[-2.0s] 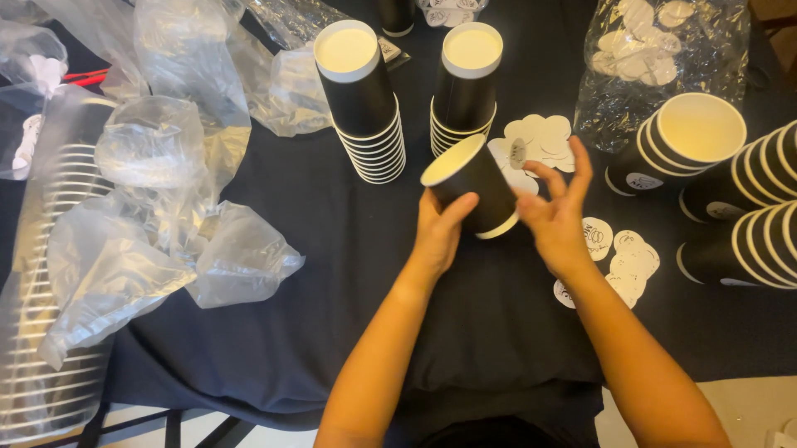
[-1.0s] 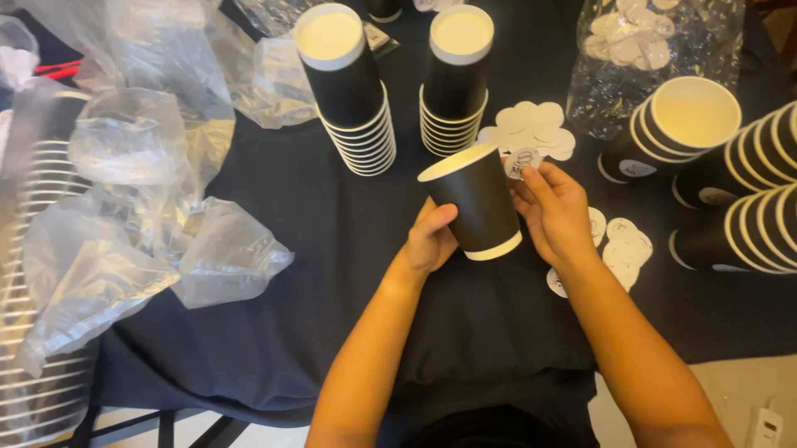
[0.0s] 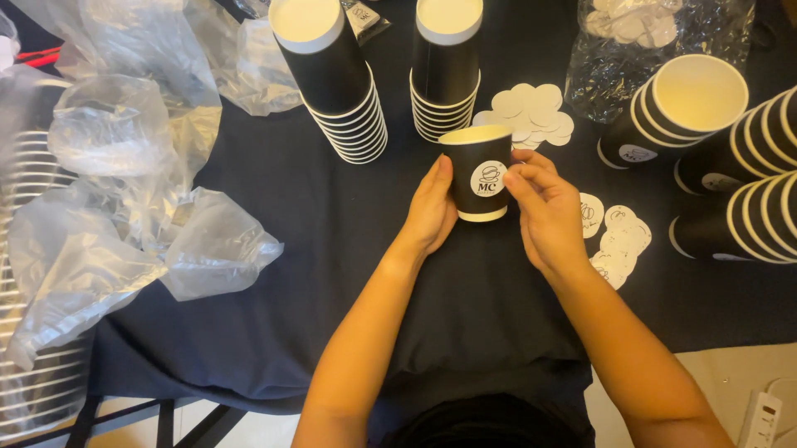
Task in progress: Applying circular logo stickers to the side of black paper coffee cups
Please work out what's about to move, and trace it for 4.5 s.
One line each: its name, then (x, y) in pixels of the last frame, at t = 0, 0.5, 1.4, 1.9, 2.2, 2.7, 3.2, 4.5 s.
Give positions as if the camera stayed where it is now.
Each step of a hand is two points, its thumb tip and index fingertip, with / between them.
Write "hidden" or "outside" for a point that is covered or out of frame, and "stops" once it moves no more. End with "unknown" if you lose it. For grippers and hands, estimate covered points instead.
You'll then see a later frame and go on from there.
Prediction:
black paper cup: (477, 172) (476, 175) (489, 184) (481, 179) (485, 181) (734, 94) (713, 89) (713, 89)
round white logo sticker: (488, 179) (485, 183) (497, 193) (488, 187) (491, 193) hidden hidden hidden
black paper cup: (447, 44) (447, 44) (447, 44) (447, 44) (447, 44) (447, 44) (447, 44) (564, 102)
stack of upside-down black cups: (445, 102) (445, 102) (445, 102) (445, 102) (445, 102) (445, 102) (445, 102) (446, 146)
left hand: (452, 154)/(468, 135) (445, 155)/(469, 141) (456, 168)/(480, 144) (443, 166)/(468, 142) (450, 169)/(473, 140) (492, 182)/(490, 146) (485, 183)/(490, 160) (480, 184)/(425, 123)
right hand: (508, 175)/(505, 178) (503, 179)/(505, 182) (514, 174)/(529, 129) (480, 204)/(522, 122) (517, 179)/(520, 129) (653, 125)/outside (660, 86)/outside (545, 178)/(630, 19)

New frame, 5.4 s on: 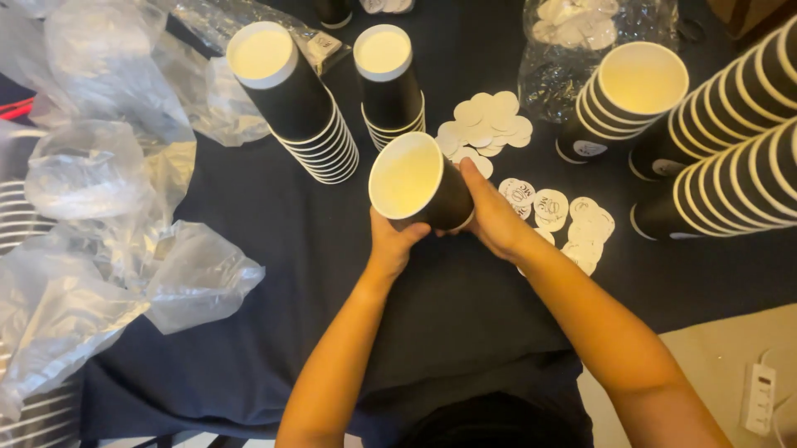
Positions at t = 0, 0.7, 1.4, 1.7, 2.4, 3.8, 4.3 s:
black paper cup: (421, 184) (399, 168) (392, 164) stops
round white logo sticker: (519, 195) (520, 192) (457, 170) (419, 183) (430, 185) stops
left hand: (439, 232)/(412, 175) (432, 192)/(373, 140) (412, 199)/(409, 193) (424, 188)/(415, 178) (429, 195)/(427, 183) (430, 198)/(431, 190) (431, 197)/(431, 190)
right hand: (466, 161)/(432, 179) (528, 198)/(528, 179) (468, 172)/(467, 160) (429, 188)/(427, 178) (440, 192)/(440, 181) (440, 197)/(443, 189) (437, 195)/(437, 188)

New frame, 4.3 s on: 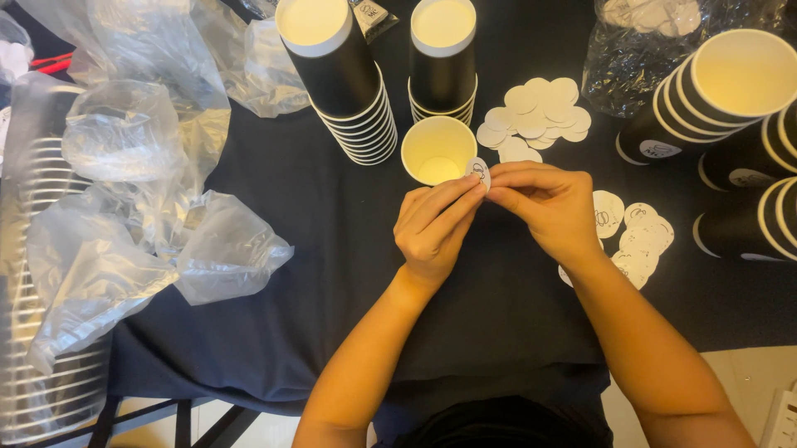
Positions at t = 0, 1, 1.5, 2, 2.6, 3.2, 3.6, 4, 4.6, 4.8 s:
round white logo sticker: (478, 174) (480, 172) (479, 170) (479, 171) (478, 171) (484, 175) (483, 178) (477, 180) (474, 185) (496, 158)
left hand: (481, 193)/(484, 185) (480, 192)/(485, 184) (481, 192)/(482, 182) (481, 191)/(481, 181) (480, 193)/(483, 184) (491, 195)/(487, 185) (482, 187)/(477, 180) (460, 186)/(458, 185) (485, 198)/(478, 203) (490, 196)/(442, 182)
right hand: (484, 190)/(485, 182) (488, 192)/(493, 186) (487, 189)/(489, 184) (485, 189)/(486, 177) (486, 192)/(489, 180) (491, 187)/(495, 185) (485, 189)/(490, 188) (542, 134)/(539, 139) (474, 205)/(480, 194) (505, 171)/(505, 158)

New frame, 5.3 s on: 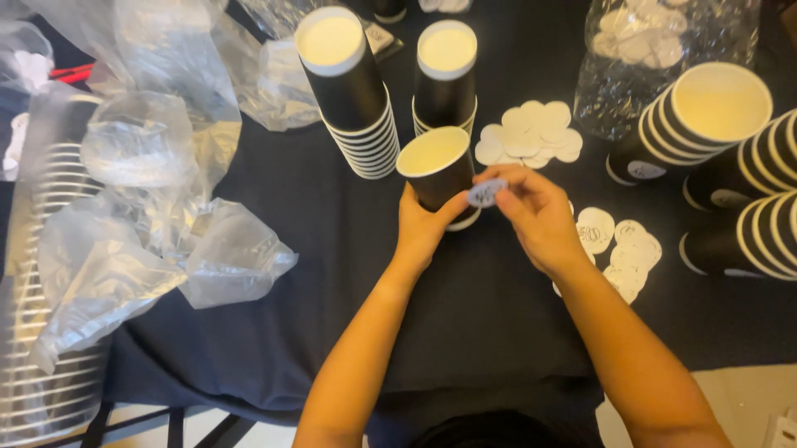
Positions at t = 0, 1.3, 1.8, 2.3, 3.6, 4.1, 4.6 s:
black paper cup: (441, 177) (449, 198) (453, 187) (458, 185) (479, 202) (468, 196) (473, 194)
round white logo sticker: (487, 192) (497, 175) (487, 193) (470, 197) (492, 212) (475, 209) (482, 204)
left hand: (476, 195)/(435, 160) (440, 208)/(446, 167) (435, 180)/(452, 160) (441, 178)/(452, 152) (467, 196)/(462, 159) (437, 189)/(454, 160) (446, 186)/(465, 160)
right hand: (492, 190)/(492, 193) (512, 170)/(515, 171) (503, 187)/(502, 188) (486, 194)/(488, 195) (508, 190)/(517, 143) (477, 217)/(494, 149) (502, 192)/(499, 146)

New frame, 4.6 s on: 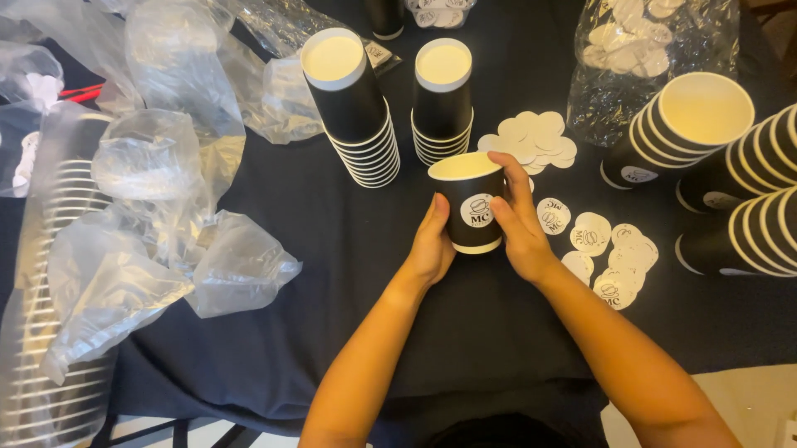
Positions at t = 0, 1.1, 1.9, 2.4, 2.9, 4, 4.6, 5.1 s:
black paper cup: (470, 202) (774, 84) (711, 106) stops
stack of upside-down black cups: (442, 106) (442, 106) (442, 106) (438, 196) (436, 164) (426, 117) stops
round white logo sticker: (478, 210) (717, 111) hidden hidden hidden hidden hidden hidden
black paper cup: (442, 86) (442, 86) (442, 86) (437, 178) (512, 107) (473, 180) (450, 166) (450, 166)
round white logo sticker: (553, 215) (553, 215) (553, 215) (553, 215) (553, 215) (549, 216) (543, 187) (493, 202)
left hand: (443, 194)/(461, 169) (452, 196)/(445, 173) (461, 203)/(433, 165) (476, 203)/(416, 161) (471, 196)/(407, 151) (483, 214)/(441, 166) (464, 204)/(403, 150) (488, 217)/(486, 211)
right hand: (496, 199)/(493, 155) (693, 108)/outside (419, 132)/(475, 26) (415, 218)/(432, 138) (493, 165)/(577, 45) (550, 220)/(562, 209) (557, 185)/(557, 188) (505, 201)/(510, 188)

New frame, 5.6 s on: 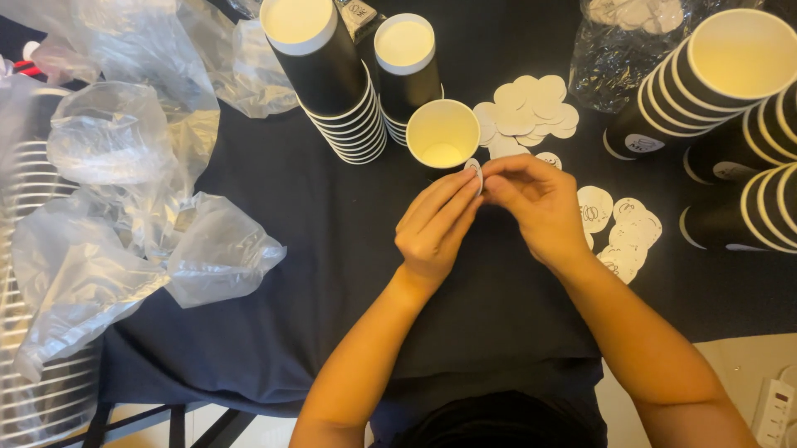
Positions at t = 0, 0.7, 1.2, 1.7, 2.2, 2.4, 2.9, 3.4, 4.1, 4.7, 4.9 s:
round white logo sticker: (473, 175) (471, 176) (472, 175) (471, 177) (476, 174) (475, 175) (479, 176) (483, 177) (451, 165) (484, 187) (489, 190)
left hand: (483, 188)/(480, 179) (478, 193)/(476, 185) (479, 195)/(477, 184) (480, 192)/(476, 184) (483, 194)/(481, 183) (484, 194)/(482, 183) (485, 194)/(483, 183) (490, 192)/(483, 183) (433, 170)/(431, 170) (472, 190)/(471, 193) (487, 204)/(473, 192)
right hand: (485, 178)/(481, 168) (480, 189)/(476, 182) (480, 192)/(479, 183) (477, 193)/(477, 183) (481, 192)/(485, 182) (480, 193)/(486, 181) (484, 190)/(487, 183) (485, 189)/(487, 185) (558, 122)/(554, 119) (487, 178)/(486, 171) (491, 179)/(491, 168)

